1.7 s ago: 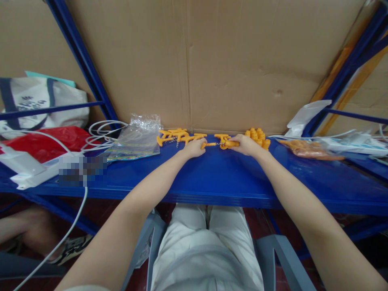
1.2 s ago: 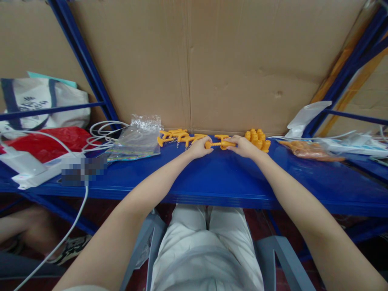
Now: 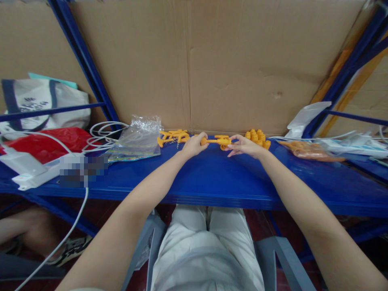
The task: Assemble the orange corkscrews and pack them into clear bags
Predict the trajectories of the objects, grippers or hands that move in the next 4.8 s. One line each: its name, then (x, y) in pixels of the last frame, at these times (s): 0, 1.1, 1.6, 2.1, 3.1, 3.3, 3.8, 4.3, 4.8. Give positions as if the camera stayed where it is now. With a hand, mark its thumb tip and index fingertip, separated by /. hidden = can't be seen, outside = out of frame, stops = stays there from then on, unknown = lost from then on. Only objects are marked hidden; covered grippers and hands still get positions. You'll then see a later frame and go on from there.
orange T-handle corkscrew: (210, 141) (211, 142) (211, 142) (211, 142) (212, 142) (212, 141) (211, 141) (218, 132) (219, 135)
right hand: (225, 145)/(226, 140) (229, 133)/(228, 148) (227, 135)/(227, 148) (226, 137)/(228, 146) (224, 138)/(229, 147) (225, 136)/(227, 146) (226, 135)/(227, 145) (224, 138)/(226, 133) (221, 145)/(219, 140)

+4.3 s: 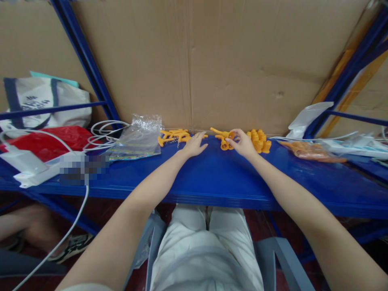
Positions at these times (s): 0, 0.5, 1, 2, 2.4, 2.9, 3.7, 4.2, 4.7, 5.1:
orange T-handle corkscrew: (218, 132) (220, 135) (225, 137) stops
orange T-handle corkscrew: hidden hidden hidden hidden hidden (194, 137) (206, 150) (210, 150) (210, 145) (210, 145)
orange corkscrew sleeve: hidden hidden hidden hidden hidden hidden (255, 137) (256, 139) (245, 142) (236, 144)
left hand: (206, 144)/(207, 132) (201, 147)/(203, 144) (197, 148)/(203, 146) (201, 145)/(202, 141) (196, 144)/(199, 141) (194, 140)/(199, 137) (200, 148)/(207, 146) (203, 151)/(205, 150) (204, 149)/(206, 143) (205, 149)/(206, 143)
right hand: (224, 138)/(227, 132) (222, 145)/(219, 139) (225, 144)/(224, 144) (228, 149)/(229, 140) (228, 149)/(229, 139) (228, 149)/(229, 139) (256, 137)/(254, 134) (253, 140)/(254, 141) unknown

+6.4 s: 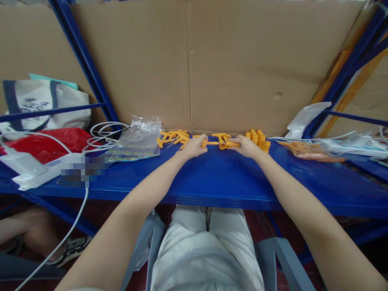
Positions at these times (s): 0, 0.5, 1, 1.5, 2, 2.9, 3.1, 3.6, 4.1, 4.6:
orange T-handle corkscrew: (210, 143) (212, 144) (211, 143) (210, 143) (210, 143) (210, 143) (210, 143) (210, 142) (210, 140) (218, 133)
orange corkscrew sleeve: (233, 145) (228, 144) (226, 143) (225, 143) (225, 143) (225, 142) (225, 143) (224, 142) (224, 140) (229, 136)
right hand: (231, 146)/(225, 140) (226, 148)/(220, 138) (226, 138)/(228, 142) (225, 145)/(227, 146) (225, 143)/(226, 144) (225, 146)/(225, 142) (225, 145)/(225, 144) (225, 145)/(226, 142) (225, 143)/(226, 139) (228, 139)/(225, 131)

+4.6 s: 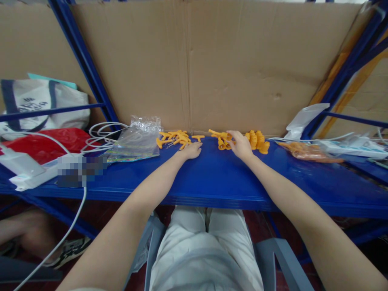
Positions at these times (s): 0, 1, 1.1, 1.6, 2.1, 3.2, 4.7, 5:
orange T-handle corkscrew: (217, 133) (225, 135) stops
orange corkscrew sleeve: (229, 137) hidden hidden hidden hidden (234, 143) hidden hidden
orange T-handle corkscrew: (198, 138) (205, 149) (205, 149) (203, 147) (203, 147) (206, 150) stops
orange corkscrew sleeve: hidden hidden hidden hidden hidden (247, 137) (229, 150) (231, 147)
left hand: (200, 149)/(202, 144) (203, 148)/(210, 150) (202, 148)/(209, 147) (194, 146)/(198, 142) (193, 143)/(190, 142) (204, 152)/(206, 150) stops
right hand: (228, 140)/(225, 132) (219, 148)/(213, 142) (220, 148)/(213, 141) (222, 150)/(219, 138) (222, 151)/(219, 140) (245, 139)/(244, 128) (231, 152)/(225, 149) (234, 150)/(229, 145)

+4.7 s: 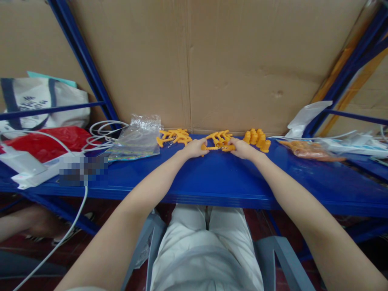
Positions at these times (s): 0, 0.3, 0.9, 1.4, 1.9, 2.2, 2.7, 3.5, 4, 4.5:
orange corkscrew sleeve: (229, 148) (232, 146) (230, 145) (228, 141) (227, 142) (224, 143) stops
right hand: (232, 151)/(226, 147) (234, 149)/(230, 144) (232, 148)/(227, 145) (228, 146)/(224, 136) (227, 146)/(224, 137) (223, 137)/(227, 143) (223, 145)/(227, 141) (223, 147)/(226, 140) (222, 140)/(226, 145) (223, 136)/(226, 146)

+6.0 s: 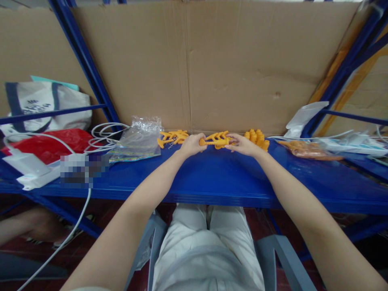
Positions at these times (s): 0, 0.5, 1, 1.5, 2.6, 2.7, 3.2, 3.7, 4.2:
orange T-handle corkscrew: (208, 142) (209, 142) (209, 142) (208, 142) (209, 142) (209, 142) (213, 140) (225, 129) (230, 137)
orange corkscrew sleeve: (222, 142) (223, 142) (223, 141) (222, 142) (223, 143) (223, 143) (227, 139) (236, 135) (233, 142)
left hand: (205, 146)/(205, 141) (204, 145)/(206, 140) (205, 145)/(206, 140) (204, 145)/(206, 140) (206, 145)/(207, 140) (206, 145)/(207, 140) (205, 145)/(208, 133) (205, 148)/(208, 144) (205, 149)/(208, 149)
right hand: (223, 146)/(223, 139) (222, 141)/(226, 148) (223, 145)/(225, 142) (221, 145)/(225, 142) (223, 134)/(227, 149) (223, 134)/(228, 149) (227, 132)/(231, 136) (229, 137)/(233, 132) (227, 144)/(227, 137)

